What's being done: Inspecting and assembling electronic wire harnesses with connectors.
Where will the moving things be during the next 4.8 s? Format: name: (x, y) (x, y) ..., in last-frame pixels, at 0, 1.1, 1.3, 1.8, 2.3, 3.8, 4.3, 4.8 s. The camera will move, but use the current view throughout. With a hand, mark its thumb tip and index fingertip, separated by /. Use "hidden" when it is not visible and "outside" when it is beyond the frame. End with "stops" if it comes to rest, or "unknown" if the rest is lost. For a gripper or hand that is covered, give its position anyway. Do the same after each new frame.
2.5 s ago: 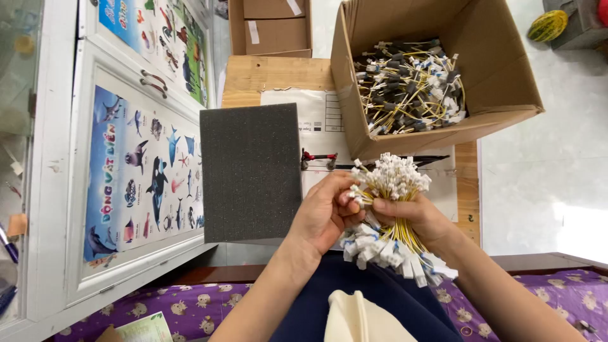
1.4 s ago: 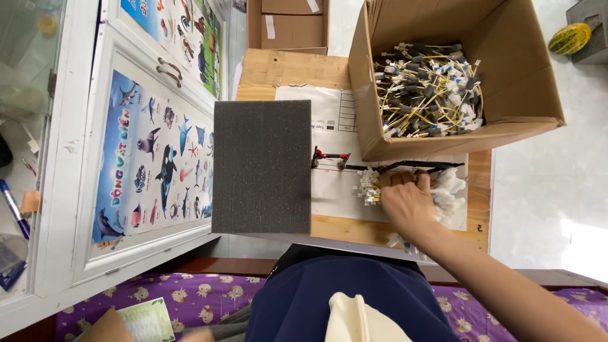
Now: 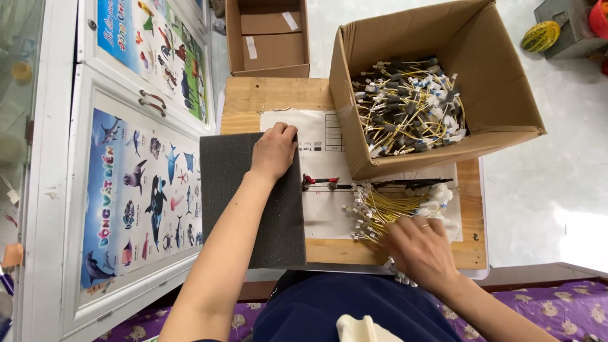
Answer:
left hand: (294, 144)/(294, 133) (289, 147)/(293, 127) (292, 144)/(292, 127) (290, 137)/(290, 136) (291, 144)/(289, 138) (317, 201)/(313, 196) (317, 198)/(314, 194) (318, 188)/(316, 188)
right hand: (388, 244)/(390, 233) (325, 181)/(327, 174) (314, 183)/(316, 180) (318, 188)/(319, 183) (321, 189)/(318, 184) (331, 185)/(327, 176) stops

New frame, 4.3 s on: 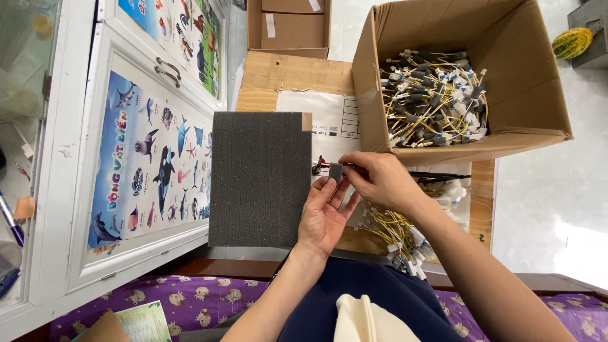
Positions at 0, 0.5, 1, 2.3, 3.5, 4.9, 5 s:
yellow wire harness: (340, 165) (339, 166) (340, 168) (336, 192) hidden (343, 164) (342, 164)
small gray foam strip: (335, 172) (334, 169) (335, 168) (330, 190) (416, 95) hidden hidden
left hand: (331, 184)/(328, 180) (332, 174)/(330, 174) (293, 160)/(342, 176) (334, 196)/(329, 154) (308, 156)/(299, 134) (329, 185)/(326, 182) (328, 185)/(326, 182)
right hand: (347, 171)/(344, 161) (346, 172)/(343, 161) (350, 169)/(350, 166) (351, 193)/(346, 197) (380, 220)/(383, 214) (347, 170)/(343, 163) (346, 170)/(343, 163)

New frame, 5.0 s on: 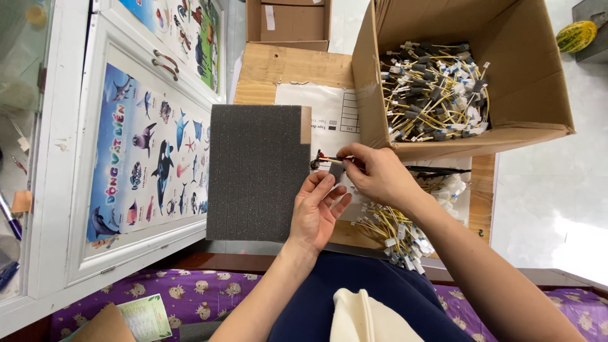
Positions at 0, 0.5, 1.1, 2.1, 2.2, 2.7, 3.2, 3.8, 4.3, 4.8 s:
yellow wire harness: (342, 159) (339, 160) (344, 175) (349, 186) (348, 185) hidden hidden hidden hidden hidden
small gray foam strip: (336, 171) (335, 165) (336, 177) (346, 186) (344, 185) hidden hidden hidden hidden hidden
yellow wire harness: (342, 159) (339, 160) (344, 175) (349, 186) (348, 185) hidden hidden hidden hidden hidden
small gray foam strip: hidden hidden hidden hidden hidden hidden hidden (301, 165) (332, 167) (335, 163)
left hand: (328, 180)/(325, 177) (331, 168)/(328, 168) (307, 165)/(341, 165) (348, 196)/(343, 151) (347, 190)/(343, 149) (295, 139)/(289, 117) (301, 167)/(301, 149) (295, 167)/(284, 149) (326, 176)/(323, 172) (332, 165)/(329, 167)
right hand: (346, 164)/(343, 157) (345, 164)/(341, 157) (351, 178)/(349, 170) (357, 183)/(359, 196) (358, 185)/(359, 195) (425, 147)/(427, 142) (376, 188)/(376, 180) (340, 166)/(342, 152) (342, 163)/(340, 155) (347, 166)/(343, 153)

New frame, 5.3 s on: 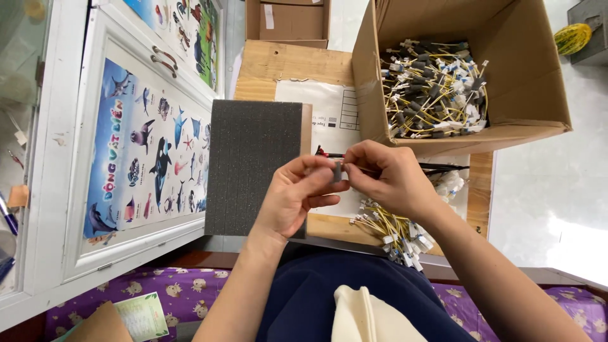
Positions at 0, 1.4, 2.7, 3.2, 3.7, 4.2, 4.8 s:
yellow wire harness: (342, 171) (372, 155) hidden hidden hidden hidden hidden
yellow wire harness: hidden hidden (363, 153) (335, 156) (341, 154) (341, 156) (339, 173)
small gray foam strip: hidden hidden (281, 153) (309, 171) (333, 164) (336, 160) (336, 173)
left hand: (314, 163)/(332, 163) (335, 161)/(325, 122) (288, 157)/(271, 157) (296, 175)/(285, 162) (328, 174)/(326, 168) (332, 160)/(325, 164) (338, 179)/(340, 158)
right hand: (349, 171)/(348, 165) (379, 146)/(374, 145) (368, 156)/(363, 151) (339, 159)/(337, 149) (345, 161)/(342, 151) (346, 162)/(343, 151) (349, 173)/(351, 171)

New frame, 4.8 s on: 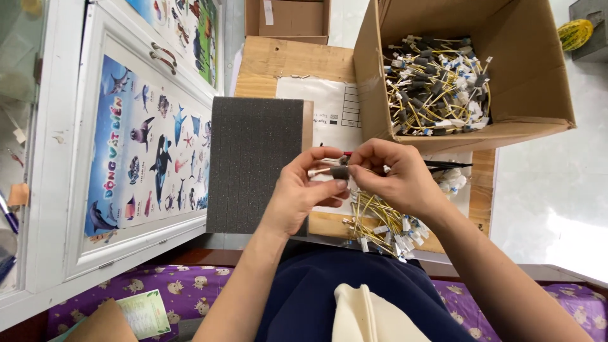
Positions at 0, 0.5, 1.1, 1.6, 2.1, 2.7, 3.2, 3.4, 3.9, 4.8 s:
yellow wire harness: (342, 172) (344, 170) (376, 170) (489, 43) hidden hidden hidden hidden hidden hidden
yellow wire harness: hidden hidden (354, 170) (352, 177) (336, 153) (342, 154) (341, 153) (341, 151) (342, 154) (342, 169)
left hand: (341, 178)/(343, 157) (339, 189)/(332, 140) (372, 179)/(360, 153) (333, 144)/(337, 142) (315, 143)/(316, 145) (302, 204)/(302, 187) (327, 173)/(318, 162) (328, 172)/(325, 168) (336, 162)/(332, 163) (340, 174)/(339, 150)
right hand: (352, 171)/(355, 170) (354, 171)/(358, 173) (403, 129)/(345, 137) (428, 94)/(426, 77) (343, 153)/(343, 145) (342, 161)/(345, 149) (346, 157)/(345, 150) (347, 157)/(344, 150) (348, 159)/(345, 151) (355, 173)/(355, 170)

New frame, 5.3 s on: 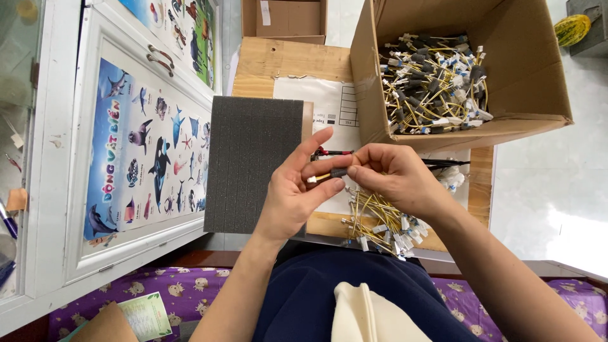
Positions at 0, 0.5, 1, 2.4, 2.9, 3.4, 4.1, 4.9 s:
yellow wire harness: hidden hidden (360, 199) (332, 152) (334, 156) (335, 153) (335, 152) (342, 151)
small gray foam strip: hidden hidden hidden hidden hidden (325, 167) (331, 162) (336, 152)
left hand: (339, 183)/(330, 132) (379, 208)/(357, 199) (356, 194)/(350, 196) (311, 148)/(313, 146) (303, 225)/(303, 209) (322, 175)/(317, 171) (330, 171)/(326, 171) (298, 148)/(343, 165)
right hand: (351, 170)/(352, 175) (413, 128)/(412, 125) (375, 208)/(373, 202) (341, 157)/(347, 150) (344, 163)/(345, 153) (346, 158)/(345, 150) (347, 158)/(344, 149) (350, 148)/(349, 147)

